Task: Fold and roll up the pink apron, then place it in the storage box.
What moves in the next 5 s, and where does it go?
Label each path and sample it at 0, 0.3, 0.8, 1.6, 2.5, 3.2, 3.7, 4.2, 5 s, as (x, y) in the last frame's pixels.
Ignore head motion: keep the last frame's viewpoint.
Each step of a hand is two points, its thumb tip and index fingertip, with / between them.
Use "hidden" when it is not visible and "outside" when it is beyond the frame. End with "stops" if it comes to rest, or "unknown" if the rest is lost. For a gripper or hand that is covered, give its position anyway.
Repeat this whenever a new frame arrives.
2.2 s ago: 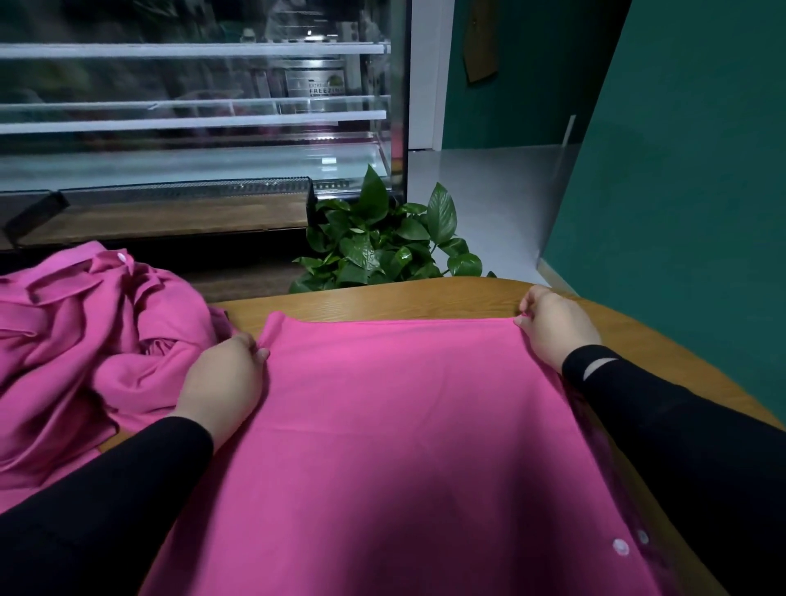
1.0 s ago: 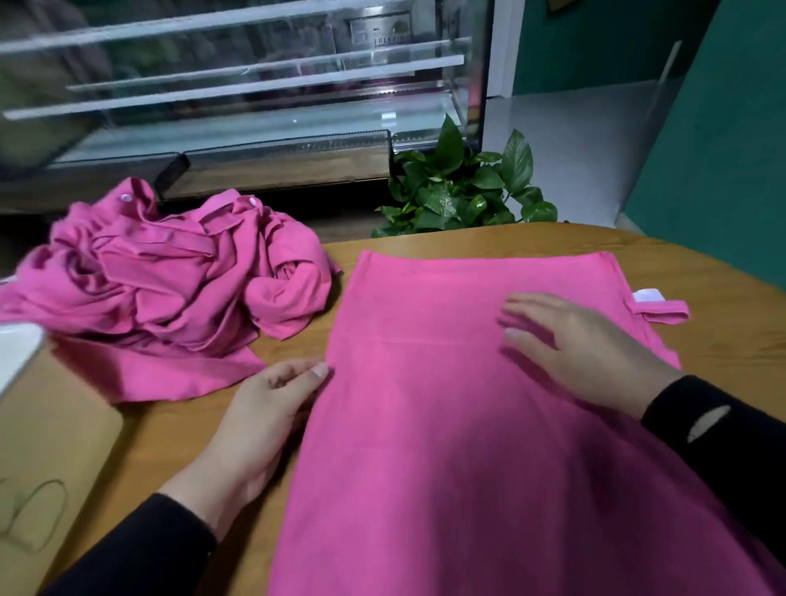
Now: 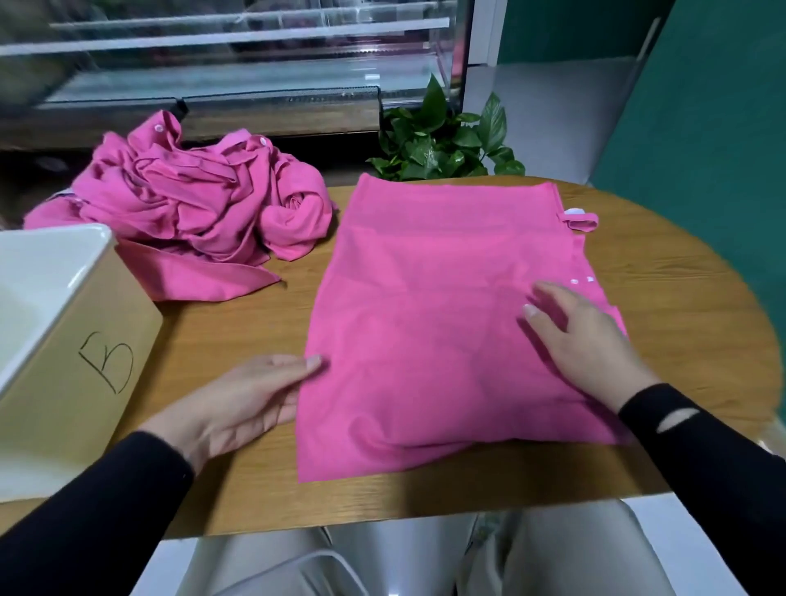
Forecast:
pink apron: (454, 313) (452, 316) (457, 316) (462, 305) (461, 309) (473, 356) (469, 366) (471, 353) (480, 276)
left hand: (333, 363)/(341, 373) (310, 354)/(337, 348) (311, 362)/(354, 335) (301, 302)/(341, 290) (292, 306)/(318, 291) (316, 456)/(331, 421) (312, 486)/(302, 389) (291, 450)/(308, 441) (309, 283)/(300, 298)
right hand: (524, 309)/(532, 282) (623, 351)/(619, 343) (618, 360)/(611, 337) (636, 302)/(601, 358) (642, 296)/(598, 286) (638, 441)/(631, 468) (652, 477)/(649, 432) (670, 473)/(652, 446) (650, 302)/(689, 317)

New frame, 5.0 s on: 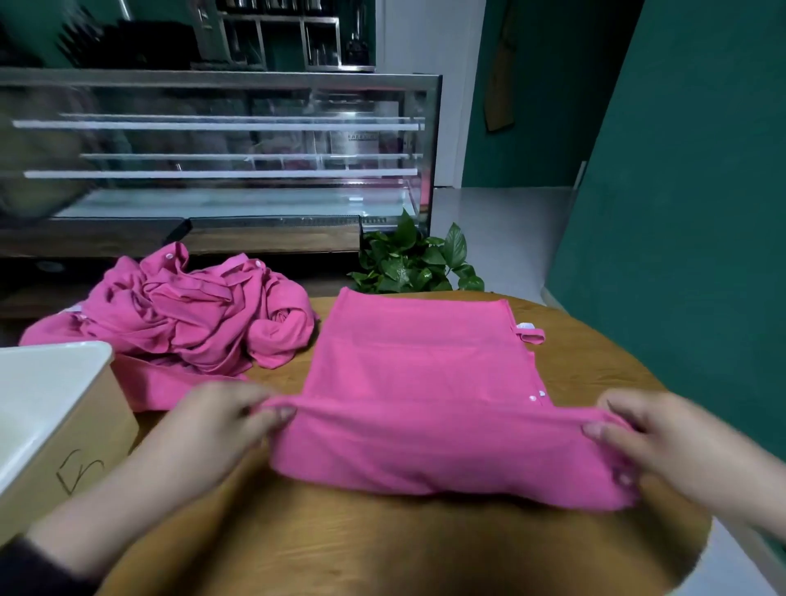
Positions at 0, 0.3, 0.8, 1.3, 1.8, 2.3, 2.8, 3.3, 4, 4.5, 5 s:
pink apron: (436, 399) (443, 177) (429, 313) (422, 422) (418, 441) (418, 445) (417, 448) (417, 446) (411, 399) (408, 378) (411, 375)
left hand: (293, 405)/(284, 417) (308, 7)/(290, 34) (246, 286)/(265, 263) (258, 517)/(276, 517) (267, 549)/(264, 562) (270, 473)/(290, 480) (275, 477)/(279, 486) (312, 429)/(297, 405) (348, 327)/(324, 315) (341, 304)/(347, 297) (342, 317)/(338, 315)
right hand: (571, 423)/(603, 435) outside/(621, 10) (644, 332)/(620, 324) (594, 525)/(601, 541) (591, 527)/(586, 559) (570, 435)/(556, 463) (572, 458)/(581, 495) (497, 447)/(503, 437) (453, 335)/(453, 313) (453, 337)/(468, 332) (471, 335)/(484, 331)

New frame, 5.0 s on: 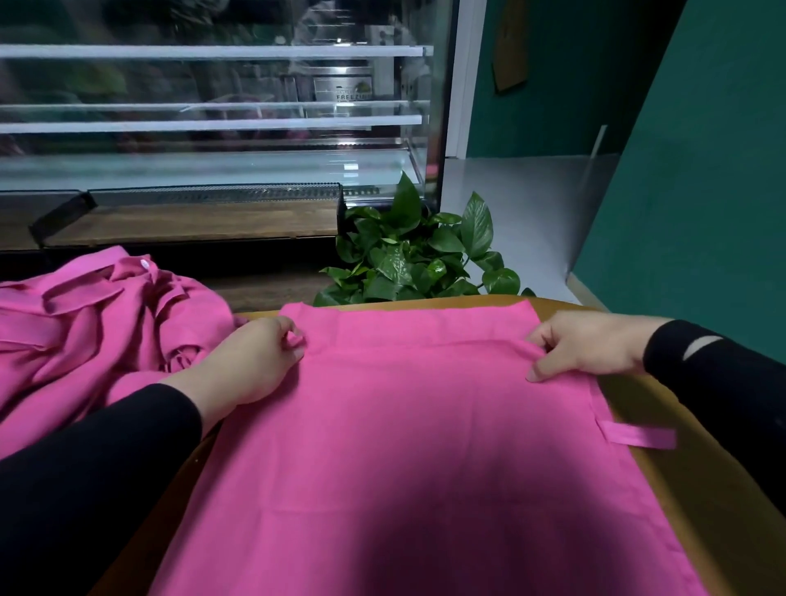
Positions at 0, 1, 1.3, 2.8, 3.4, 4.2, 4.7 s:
pink apron: (420, 455) (419, 429) (411, 430) outside outside outside outside
left hand: (301, 350)/(296, 345) (295, 319)/(282, 307) (378, 343)/(372, 333) outside/(314, 537) outside unknown
right hand: (523, 381)/(542, 370) (517, 306)/(530, 296) (429, 335)/(435, 318) outside/(471, 497) outside unknown

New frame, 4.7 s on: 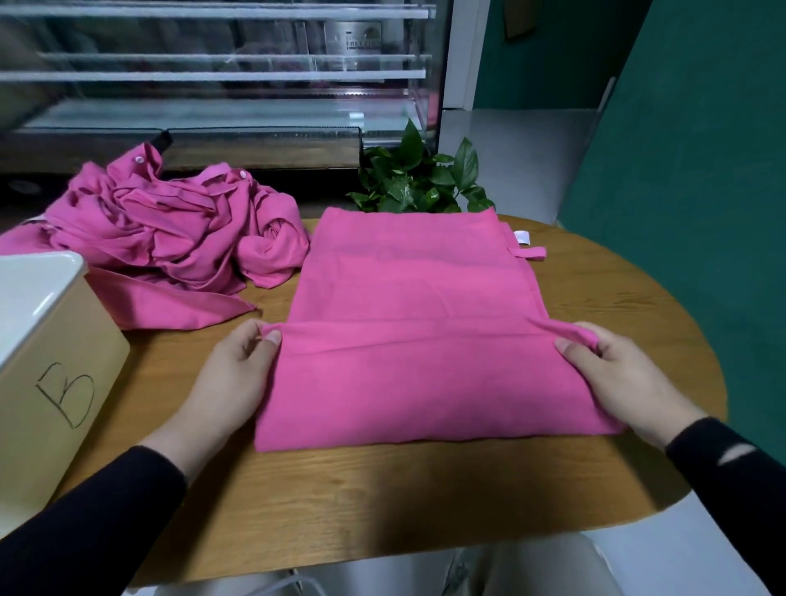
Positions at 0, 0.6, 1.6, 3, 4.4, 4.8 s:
pink apron: (424, 338) (426, 377) (426, 359) (425, 368) stops
left hand: (280, 332)/(282, 349) (291, 429)/(305, 418) (304, 366)/(313, 358) (387, 306)/(381, 282) (323, 399)/(327, 354) (328, 467)/(332, 407)
right hand: (557, 335)/(534, 332) (572, 420)/(535, 398) (548, 353)/(519, 338) (455, 292)/(467, 272) (515, 403)/(511, 355) (526, 397)/(522, 362)

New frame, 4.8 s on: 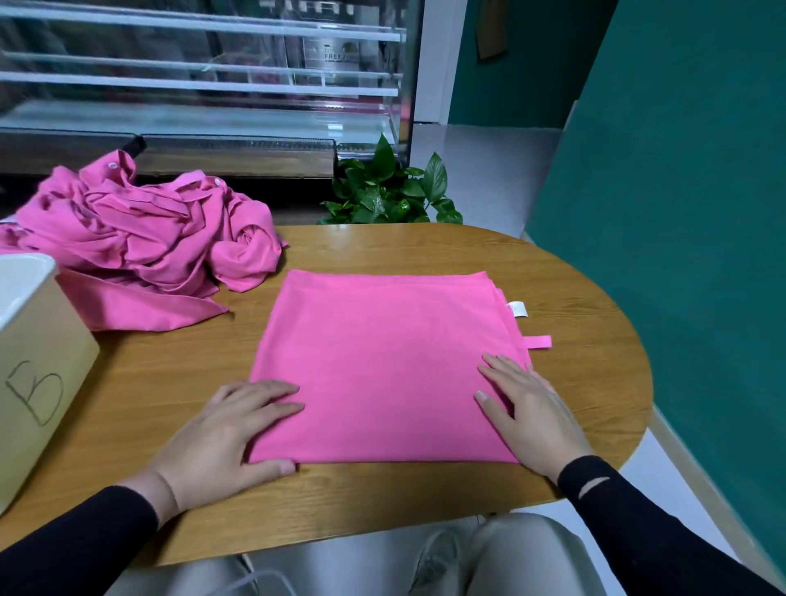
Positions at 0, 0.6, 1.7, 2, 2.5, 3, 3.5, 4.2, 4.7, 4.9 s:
pink apron: (391, 369) (389, 367) (374, 341) (375, 342) (370, 340) (364, 341) (358, 334) stops
left hand: (295, 460)/(301, 405) (247, 434)/(265, 415) (257, 302)/(249, 316) (261, 312)/(244, 305) (349, 333)/(354, 316) (310, 326)/(312, 299) (283, 334)/(280, 306) (295, 442)/(302, 406) (311, 431)/(317, 404) (313, 427)/(311, 410)
right hand: (479, 393)/(478, 362) (524, 453)/(509, 403) (476, 301)/(474, 319) (475, 308)/(486, 317) (382, 324)/(386, 310) (411, 319)/(416, 295) (405, 301)/(411, 275) (394, 389)/(387, 390) (383, 442)/(376, 399) (399, 436)/(379, 394)

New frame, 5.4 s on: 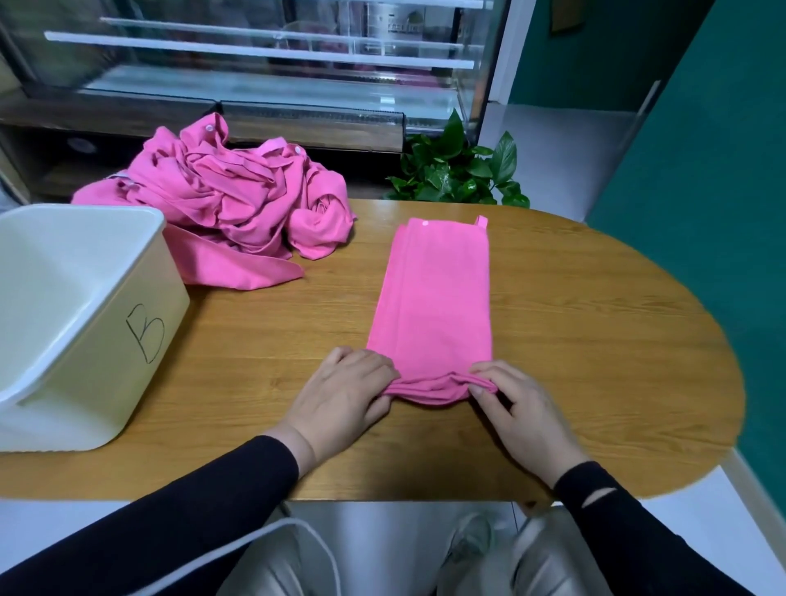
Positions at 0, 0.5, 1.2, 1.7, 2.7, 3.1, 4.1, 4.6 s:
pink apron: (434, 313) (435, 317) (431, 320) (430, 320) (429, 316) (420, 315) (419, 316) (418, 321)
left hand: (389, 393)/(394, 379) (406, 393)/(389, 386) (400, 378)/(390, 368) (394, 376)/(394, 377) (408, 376)/(397, 384) (401, 390)/(416, 363) (404, 386)/(404, 357) (399, 393)/(392, 356)
right hand: (472, 385)/(458, 379) (472, 386)/(461, 385) (470, 393)/(466, 388) (447, 413)/(460, 391) (455, 404)/(454, 377) (449, 389)/(462, 395) (450, 367)/(449, 352) (456, 389)/(453, 363)

